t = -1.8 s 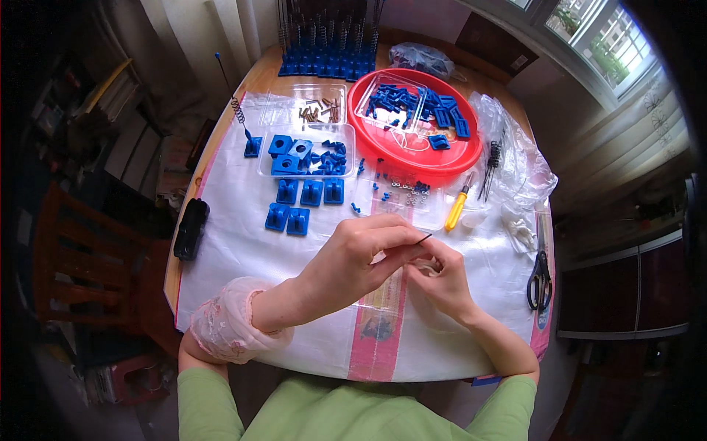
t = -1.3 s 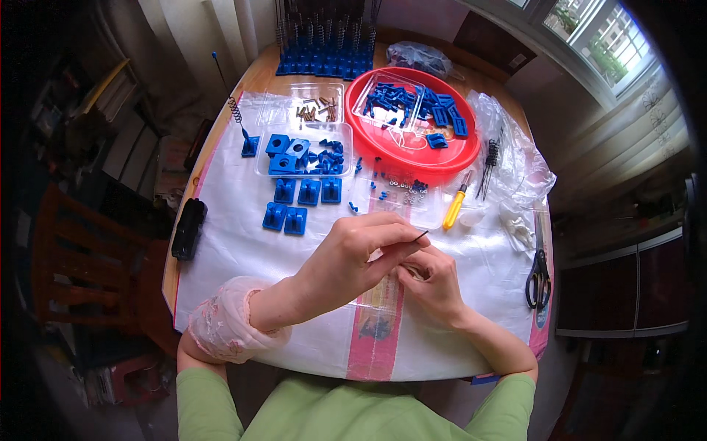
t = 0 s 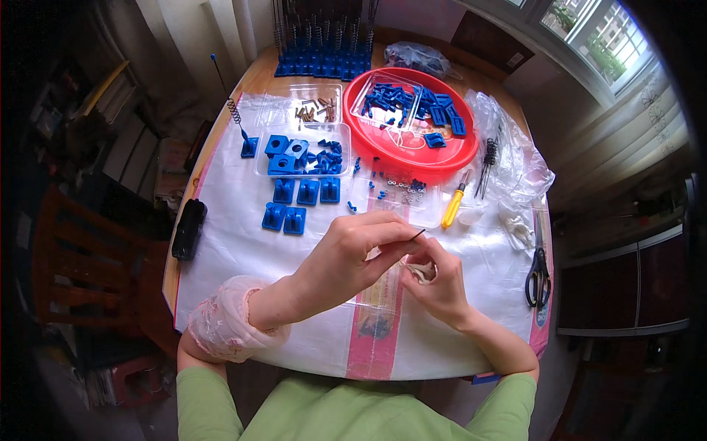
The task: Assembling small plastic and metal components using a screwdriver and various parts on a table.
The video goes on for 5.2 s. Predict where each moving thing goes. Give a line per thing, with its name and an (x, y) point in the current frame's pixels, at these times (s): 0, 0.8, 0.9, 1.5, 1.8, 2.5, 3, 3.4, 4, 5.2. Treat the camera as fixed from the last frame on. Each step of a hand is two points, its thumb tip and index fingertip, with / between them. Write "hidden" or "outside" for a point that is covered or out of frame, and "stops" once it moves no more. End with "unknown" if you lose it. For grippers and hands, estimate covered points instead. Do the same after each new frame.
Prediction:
black coiled spring wire with blue tip: (410, 243) (411, 242) (411, 242) (412, 242) (411, 245) (413, 246) (410, 244) (409, 244) (409, 242) (394, 246)
crumpled cream cloth: (421, 270) (409, 275) (410, 274) (422, 263) (408, 270) (407, 274) (405, 274) (404, 280) hidden (498, 286)
right hand: (402, 271)/(410, 253) (391, 271)/(410, 257) (393, 272)/(410, 258) (404, 261)/(419, 248) (393, 270)/(397, 243) (395, 272)/(397, 244) (395, 278)/(397, 251) (395, 281)/(397, 256) (483, 261)/(485, 254) (401, 254)/(401, 247)

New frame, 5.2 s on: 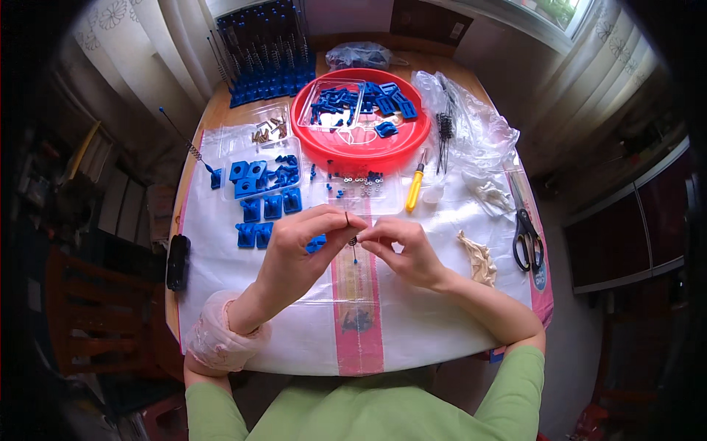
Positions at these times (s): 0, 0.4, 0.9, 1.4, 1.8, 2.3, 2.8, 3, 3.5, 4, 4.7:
right hand: (366, 245)/(364, 239) (359, 253)/(357, 243) (396, 212)/(390, 215) (384, 228)/(384, 226) (394, 217)/(396, 215) (379, 236)/(373, 240) (389, 222)/(385, 213) (399, 211)/(392, 204) (402, 227)/(397, 206) (400, 225)/(398, 206) (401, 218)/(397, 206)

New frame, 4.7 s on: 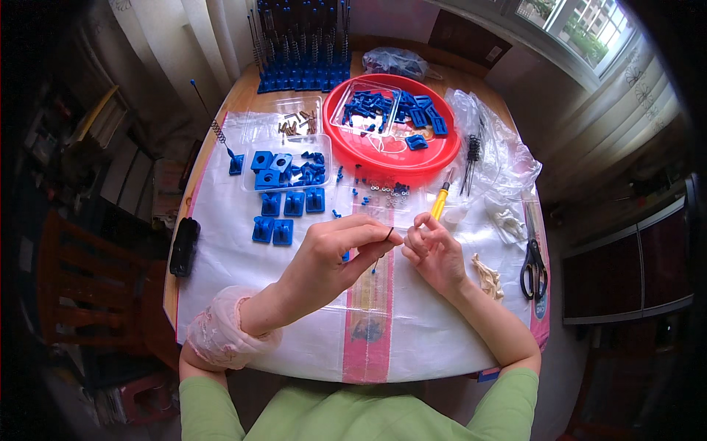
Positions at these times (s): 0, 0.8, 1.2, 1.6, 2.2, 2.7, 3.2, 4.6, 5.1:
black coiled spring wire with blue tip: (384, 244) (384, 243) (384, 244) (384, 244) (384, 244) (383, 244) hidden (399, 253) (458, 263)
right hand: (424, 235)/(421, 222) (421, 244)/(418, 226) (420, 245)/(418, 228) (423, 243)/(418, 227) (419, 246)/(418, 229) (420, 242)/(417, 228) (421, 249)/(418, 230) (385, 269)/(384, 261) (399, 267)/(408, 261)

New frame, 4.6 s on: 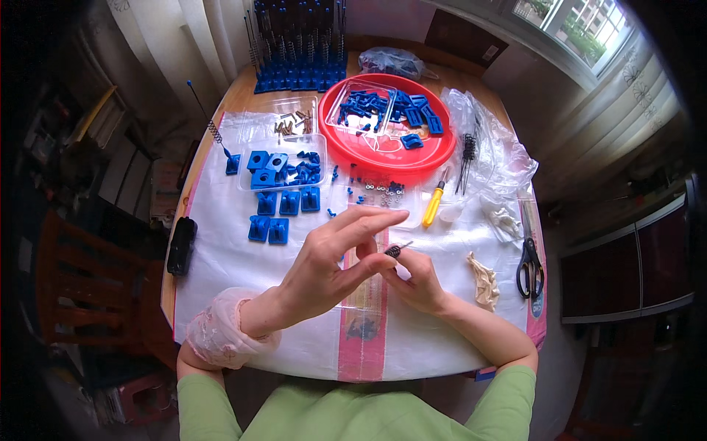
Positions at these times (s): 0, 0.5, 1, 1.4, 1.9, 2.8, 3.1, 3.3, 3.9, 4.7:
black coiled spring wire with blue tip: (393, 251) (452, 262) (446, 263) (446, 255) (447, 250) (437, 278) (436, 272) (433, 266) (438, 257) (439, 257)
left hand: (387, 255)/(400, 220) (370, 276)/(376, 267) (365, 274)/(370, 275) (366, 277)/(370, 277) (366, 277)/(369, 274) (363, 272)/(371, 282) stops
right hand: (380, 268)/(378, 259) (393, 266)/(402, 259) (389, 271)/(397, 265) (389, 270)/(395, 266) (393, 268)/(398, 262) (383, 277)/(389, 274) stops

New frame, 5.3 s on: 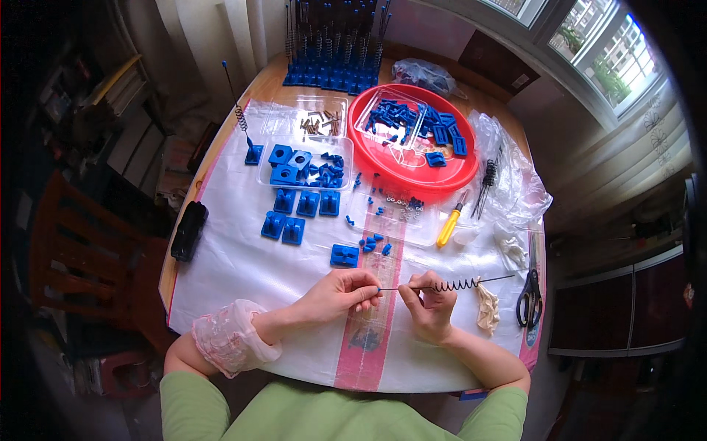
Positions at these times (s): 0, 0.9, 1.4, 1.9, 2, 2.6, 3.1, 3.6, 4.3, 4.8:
black coiled spring wire with blue tip: (454, 286) (437, 286) (440, 275) (440, 274) (439, 274) (441, 275) (442, 275) (440, 276) (429, 260) (424, 257)
left hand: (376, 289)/(382, 293) (368, 288)/(375, 291) (367, 284)/(372, 284) (365, 285)/(367, 286) (365, 285)/(367, 286) (367, 285)/(368, 287) (367, 287)/(368, 287) (368, 287)/(369, 287) (351, 266)/(355, 261) (357, 251)/(358, 243)

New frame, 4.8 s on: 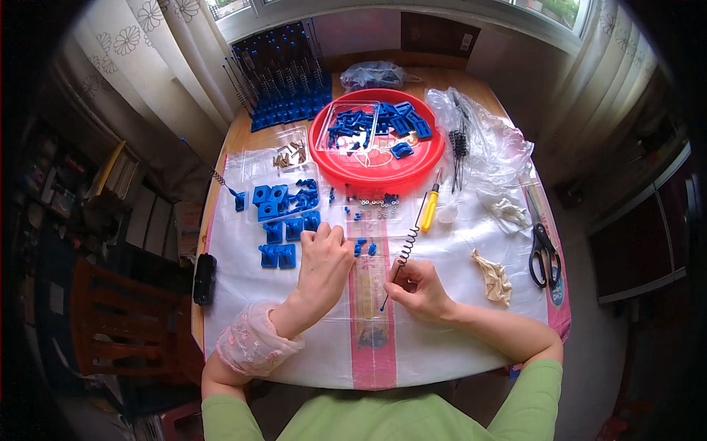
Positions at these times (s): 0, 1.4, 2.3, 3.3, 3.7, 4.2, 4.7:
black coiled spring wire with blue tip: (408, 247) (363, 306) (362, 306) (371, 288) (385, 283) stops
small blue plastic sleeve: hidden (327, 258) (329, 262) (347, 284) (364, 287) stops
left hand: (350, 259)/(348, 252) (317, 255)/(332, 251) (318, 264)/(327, 255) (320, 290)/(323, 256) (328, 273)/(330, 258) (334, 270)/(340, 262) (333, 272)/(342, 264)
right hand: (384, 286)/(393, 289) (381, 341)/(390, 337) (381, 340)/(391, 334) (412, 294)/(411, 290) (430, 278)/(427, 278) (429, 275)/(427, 274) (436, 267)/(437, 263)

